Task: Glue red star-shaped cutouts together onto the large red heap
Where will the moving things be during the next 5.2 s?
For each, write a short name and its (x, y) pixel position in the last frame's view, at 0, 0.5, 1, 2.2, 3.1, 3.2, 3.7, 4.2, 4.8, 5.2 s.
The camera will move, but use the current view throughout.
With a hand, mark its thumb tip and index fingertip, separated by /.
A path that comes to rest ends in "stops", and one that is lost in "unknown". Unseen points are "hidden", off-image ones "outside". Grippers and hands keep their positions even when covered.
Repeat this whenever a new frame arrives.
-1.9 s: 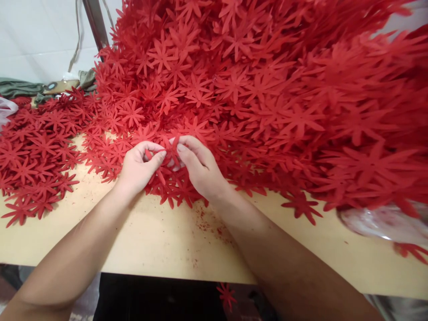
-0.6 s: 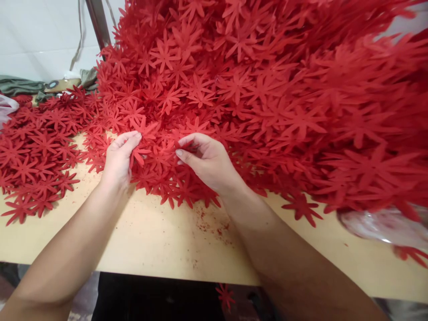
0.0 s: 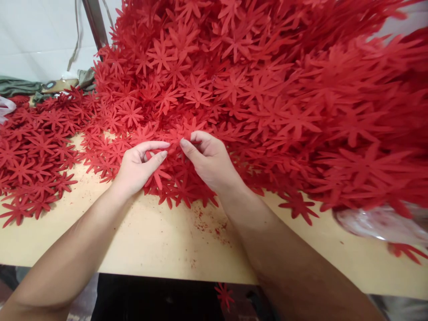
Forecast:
left hand: (173, 153)/(170, 148) (169, 153)/(166, 149) (177, 153)/(162, 162) (179, 155)/(164, 163) (171, 147)/(160, 156) (174, 148)/(161, 158) (171, 148)/(161, 157) (170, 158)/(171, 151) (167, 158)/(174, 142) (166, 154)/(165, 151)
right hand: (175, 140)/(185, 150) (173, 149)/(177, 137) (175, 144)/(180, 145) (174, 146)/(181, 147) (183, 136)/(179, 137) (173, 147)/(174, 141) (166, 156)/(170, 151) (171, 143)/(181, 153) (175, 138)/(188, 157) (161, 151)/(178, 163)

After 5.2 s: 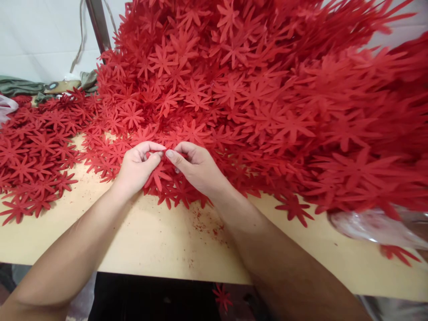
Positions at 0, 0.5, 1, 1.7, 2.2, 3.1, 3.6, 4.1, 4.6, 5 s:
stack of red star-shaped cutouts: (160, 164) (148, 152) (163, 159) (165, 151) (159, 155) (167, 154) (163, 152) stops
left hand: (166, 155)/(165, 152) (156, 142)/(150, 137) (168, 150)/(164, 145) (167, 160)/(168, 138) (160, 146)/(164, 140) (171, 152)/(168, 146) (164, 143)/(162, 139) (167, 147)/(165, 139) (167, 150)/(164, 138) (164, 152)/(165, 149)
right hand: (162, 152)/(177, 164) (171, 148)/(184, 124) (163, 150)/(168, 155) (173, 145)/(176, 139) (156, 162)/(161, 162) (166, 145)/(176, 165) (163, 152)/(172, 166) (172, 145)/(187, 161) (164, 155)/(171, 165) (160, 156)/(163, 163)

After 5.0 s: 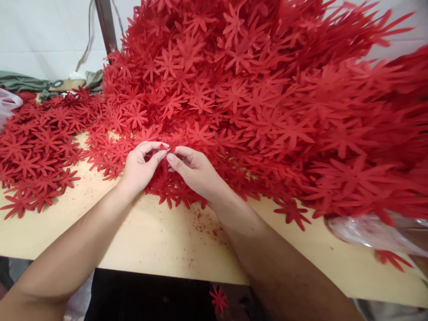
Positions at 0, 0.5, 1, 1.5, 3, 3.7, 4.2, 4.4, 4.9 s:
left hand: (167, 152)/(168, 149) (171, 156)/(170, 143) (173, 159)/(175, 146) (162, 155)/(170, 140) (172, 153)/(173, 150) (175, 155)/(173, 148) (154, 143)/(155, 148) (153, 150)/(152, 147) (162, 140)/(155, 146)
right hand: (163, 156)/(166, 163) (175, 150)/(180, 159) (170, 150)/(171, 157) (170, 151)/(165, 150) (177, 144)/(177, 156) (169, 153)/(173, 160) (167, 158)/(170, 167) (167, 160)/(170, 168) (192, 148)/(198, 155)

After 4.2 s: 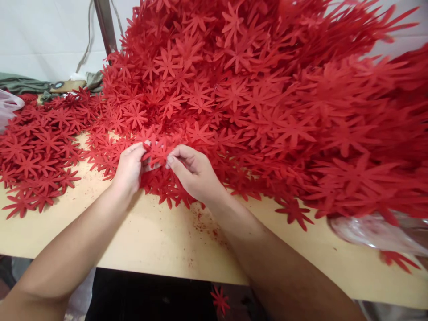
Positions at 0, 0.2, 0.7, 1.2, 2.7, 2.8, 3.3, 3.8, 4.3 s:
stack of red star-shaped cutouts: (156, 152) (157, 152) (165, 150) (167, 158) (169, 158) (169, 159) (163, 160) (158, 155) (153, 150)
left hand: (154, 143)/(154, 148) (153, 150)/(152, 148) (162, 140)/(154, 147) (178, 161)/(172, 159) (179, 156)/(177, 150) (178, 155)/(172, 156) (180, 154)/(170, 147) unknown
right hand: (167, 158)/(169, 168) (166, 160)/(170, 168) (191, 148)/(198, 154) (171, 147)/(181, 151) (176, 143)/(178, 145) (173, 145)/(175, 142) (165, 140)/(169, 136) (182, 139)/(179, 138) (390, 182)/(366, 186)

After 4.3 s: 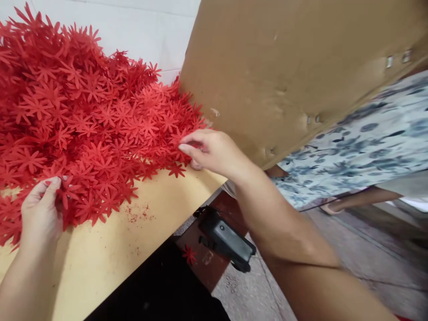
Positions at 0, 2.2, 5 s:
stack of red star-shaped cutouts: (66, 191) (79, 192) hidden
left hand: (62, 181)/(59, 179) (66, 184)/(78, 173) unknown
right hand: (177, 148)/(178, 152) (72, 195)/(83, 191) unknown

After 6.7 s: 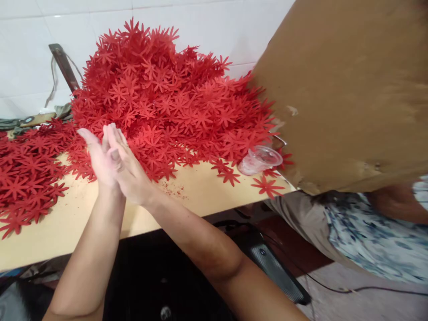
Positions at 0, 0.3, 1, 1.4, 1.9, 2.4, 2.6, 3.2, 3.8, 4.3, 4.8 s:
stack of red star-shaped cutouts: hidden hidden (145, 164) (125, 156) (131, 152) (135, 150) (133, 150) stops
left hand: (103, 120)/(117, 112) (109, 143)/(138, 125) (137, 146)/(149, 147) (124, 149)/(123, 149) (124, 143)/(128, 144) (132, 150)/(132, 150) (131, 150)/(131, 150) (134, 150)/(132, 154) (140, 151)/(136, 154) (135, 152)/(129, 156) (135, 149)/(129, 153)

